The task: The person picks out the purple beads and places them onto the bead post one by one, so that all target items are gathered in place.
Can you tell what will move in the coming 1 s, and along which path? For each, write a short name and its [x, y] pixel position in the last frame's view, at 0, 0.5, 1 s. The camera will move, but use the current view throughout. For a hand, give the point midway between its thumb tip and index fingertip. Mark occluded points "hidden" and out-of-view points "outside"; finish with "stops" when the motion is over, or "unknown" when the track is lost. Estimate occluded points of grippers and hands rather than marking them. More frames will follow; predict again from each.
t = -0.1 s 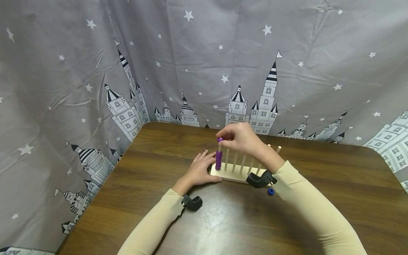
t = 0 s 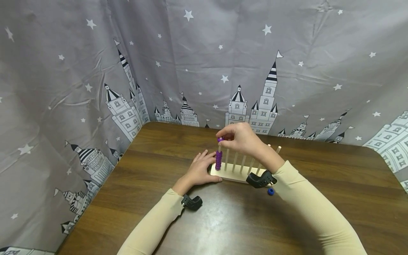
purple bead: [220, 140] [219, 150] [219, 150]

